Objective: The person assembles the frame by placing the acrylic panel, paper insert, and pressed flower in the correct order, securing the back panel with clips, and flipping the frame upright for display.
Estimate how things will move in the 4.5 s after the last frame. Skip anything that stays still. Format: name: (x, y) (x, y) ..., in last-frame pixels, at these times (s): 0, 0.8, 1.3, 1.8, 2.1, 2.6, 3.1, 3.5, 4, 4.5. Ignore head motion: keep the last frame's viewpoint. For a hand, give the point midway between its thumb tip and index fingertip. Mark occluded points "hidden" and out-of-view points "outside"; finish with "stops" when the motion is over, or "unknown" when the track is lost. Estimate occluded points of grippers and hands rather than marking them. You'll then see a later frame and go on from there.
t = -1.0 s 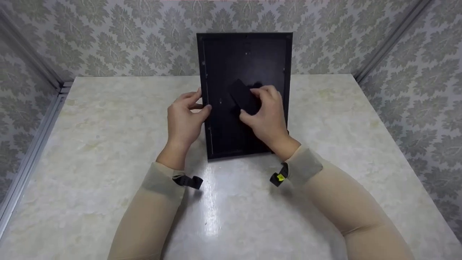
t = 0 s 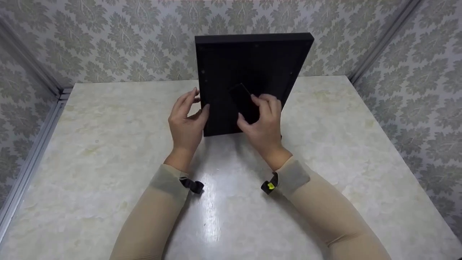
black picture frame with pressed flowers: (249, 88) (254, 95) (254, 99) (253, 99) (252, 99) (253, 95) (252, 100) (252, 100) (252, 103) (250, 107)
left hand: (201, 97) (205, 107) (206, 111) (205, 113) (204, 113) (207, 116) (222, 132) (237, 139) (251, 145) (212, 101)
right hand: (242, 103) (324, 66) (318, 67) (319, 74) (319, 75) (313, 61) (299, 44) (279, 34) (272, 35) (304, 69)

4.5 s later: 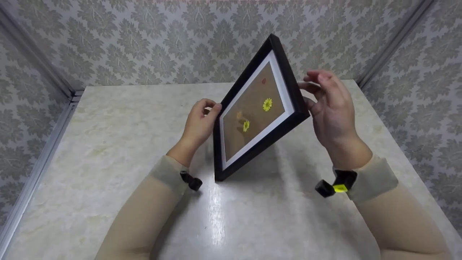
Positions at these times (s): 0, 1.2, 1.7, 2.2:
black picture frame with pressed flowers: (253, 111) (258, 106) (262, 103) (254, 100)
left hand: (216, 105) (213, 101) (209, 113) (207, 124)
right hand: (307, 74) (312, 83) (320, 62) (305, 41)

